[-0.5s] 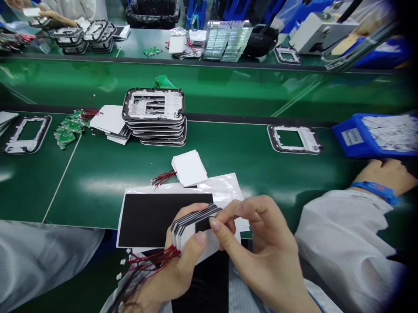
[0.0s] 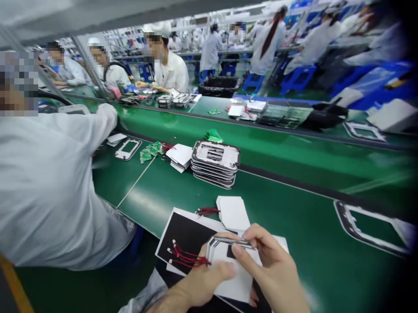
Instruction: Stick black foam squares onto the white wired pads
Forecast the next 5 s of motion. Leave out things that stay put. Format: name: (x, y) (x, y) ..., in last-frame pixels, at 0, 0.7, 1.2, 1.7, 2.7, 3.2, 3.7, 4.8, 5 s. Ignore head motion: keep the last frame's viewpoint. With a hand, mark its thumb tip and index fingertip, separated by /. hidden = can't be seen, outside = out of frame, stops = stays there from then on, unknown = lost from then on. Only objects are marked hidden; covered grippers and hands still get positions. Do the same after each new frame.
stack of white wired pads: (225, 263) (200, 247) (194, 243) (193, 241) (196, 244) (195, 242) (193, 241) (180, 235) (174, 231)
white wired pad: (233, 270) (210, 242) (203, 239) (203, 236) (205, 240) (204, 239) (203, 237) (192, 225) (187, 201)
black foam square: (232, 251) (217, 223) (210, 220) (208, 219) (209, 222) (208, 221) (206, 219) (194, 212) (191, 192)
left hand: (234, 268)/(245, 258) (201, 239)/(211, 217) (192, 233)/(200, 211) (191, 231)/(197, 210) (193, 234)/(205, 223) (192, 233)/(197, 215) (191, 232)/(194, 214) (180, 224)/(185, 209) (169, 220)/(182, 213)
right hand: (233, 241)/(242, 243) (216, 221)/(216, 227) (208, 214)/(208, 223) (206, 214)/(207, 223) (206, 218)/(208, 226) (204, 218)/(207, 226) (203, 217)/(204, 221) (194, 237)/(185, 201) (184, 210)/(184, 178)

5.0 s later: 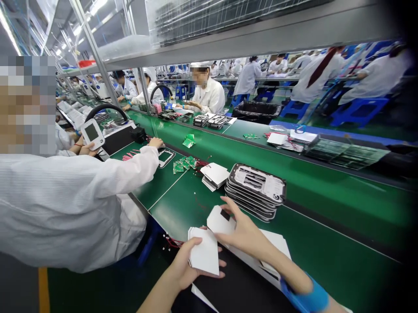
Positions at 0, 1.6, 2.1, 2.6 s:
stack of white wired pads: (203, 250) (250, 273) (249, 271) (248, 269)
white wired pad: (221, 223) (209, 208) stops
black foam square: (225, 215) (211, 199) stops
backing sheet of black foam squares: (242, 276) (242, 276) (242, 276) (264, 293)
left hand: (201, 238)/(212, 234) (248, 277)/(271, 277) unknown

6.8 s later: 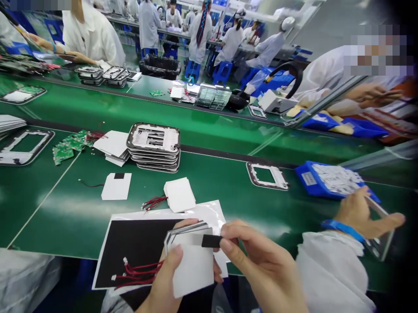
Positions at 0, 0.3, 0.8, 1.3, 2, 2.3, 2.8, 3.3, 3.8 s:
stack of white wired pads: (191, 256) (185, 253) (183, 253) (183, 254) (181, 252) (180, 251) (179, 250) (168, 244) (118, 246)
white wired pad: (193, 262) (188, 259) (187, 259) (186, 260) (185, 258) (184, 256) (183, 254) (175, 244) (122, 185)
black foam square: (212, 241) (199, 248) (194, 245) (192, 245) (189, 241) (188, 239) (187, 239) (180, 222) (127, 171)
left hand: (181, 241)/(197, 215) (181, 243)/(190, 216) (184, 248)/(186, 223) (187, 250)/(186, 223) (186, 246)/(186, 221) (185, 243)/(185, 223) (184, 241)/(182, 223) (174, 240)/(175, 214) (116, 240)/(123, 215)
right hand: (222, 239)/(221, 245) (211, 234)/(228, 205) (202, 233)/(230, 223) (199, 230)/(225, 223) (196, 227)/(220, 227) (196, 228)/(223, 232) (192, 228)/(207, 243) (174, 219)/(177, 214) (123, 167)/(129, 176)

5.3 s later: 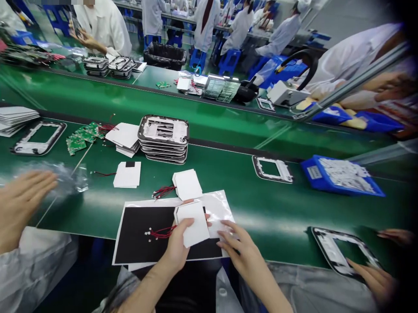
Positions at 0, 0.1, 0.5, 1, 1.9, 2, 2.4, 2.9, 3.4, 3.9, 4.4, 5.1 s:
stack of white wired pads: (191, 223) (189, 219) (191, 218) (191, 218) (203, 244) (203, 245) (199, 245) (199, 243) (198, 242) (195, 240) (166, 225) (125, 234)
white wired pad: (193, 223) (190, 220) (193, 218) (193, 218) (204, 248) (204, 250) (200, 250) (200, 249) (200, 249) (197, 246) (176, 221) (127, 173)
black foam square: hidden hidden hidden hidden (220, 245) (214, 242) (209, 236) (208, 235) (207, 233) (203, 230) (181, 200) (148, 175)
left hand: (196, 218)/(191, 199) (196, 216)/(191, 197) (195, 216)/(192, 197) (194, 214)/(189, 196) (205, 237)/(204, 212) (204, 238)/(205, 216) (204, 239)/(199, 219) (205, 238)/(201, 219) (204, 235)/(198, 220) (200, 231)/(195, 217) (173, 217)/(166, 198) (128, 224)/(130, 203)

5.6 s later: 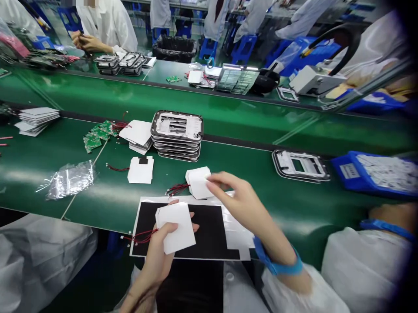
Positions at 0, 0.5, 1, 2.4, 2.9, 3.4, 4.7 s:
stack of white wired pads: (175, 227) (209, 220) (207, 218) (206, 247) (205, 245) stops
white wired pad: (176, 228) (211, 221) (208, 219) (209, 252) (208, 250) stops
left hand: (178, 220)/(176, 201) (215, 217)/(203, 196) (212, 213)/(200, 194) (214, 247)/(212, 224) (215, 241)/(212, 222) stops
right hand: (204, 183)/(201, 184) (242, 258)/(235, 247) (256, 260)/(256, 271) (229, 233)/(253, 218) (227, 233)/(249, 214) (226, 233)/(242, 220) (223, 230)/(239, 218)

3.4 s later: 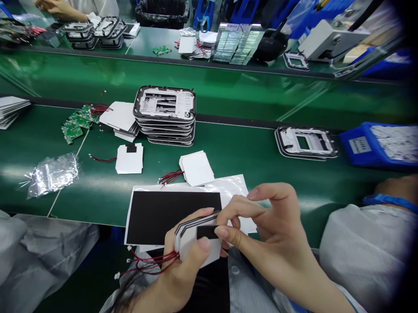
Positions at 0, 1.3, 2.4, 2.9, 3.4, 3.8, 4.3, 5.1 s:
stack of white wired pads: (197, 238) (195, 238) (194, 230) (154, 212) (123, 209) (130, 213) (125, 226) (125, 220)
white wired pad: (201, 243) (198, 244) (197, 236) (165, 210) (128, 201) (130, 203) (136, 212) (121, 160)
black foam square: (207, 232) (204, 231) (201, 220) (168, 193) (120, 183) (123, 186) (132, 193) hidden
left hand: (209, 236)/(204, 211) (208, 234)/(205, 211) (199, 221)/(196, 205) (160, 207)/(156, 184) (113, 201)/(126, 185) (122, 199)/(139, 187) (120, 222)/(149, 205) (120, 222)/(143, 205)
right hand: (220, 225)/(239, 211) (217, 221)/(236, 208) (209, 209)/(221, 197) (170, 190)/(176, 189) (113, 178)/(126, 180) (130, 224)/(112, 189) (141, 231)/(129, 190) (108, 162)/(118, 156)

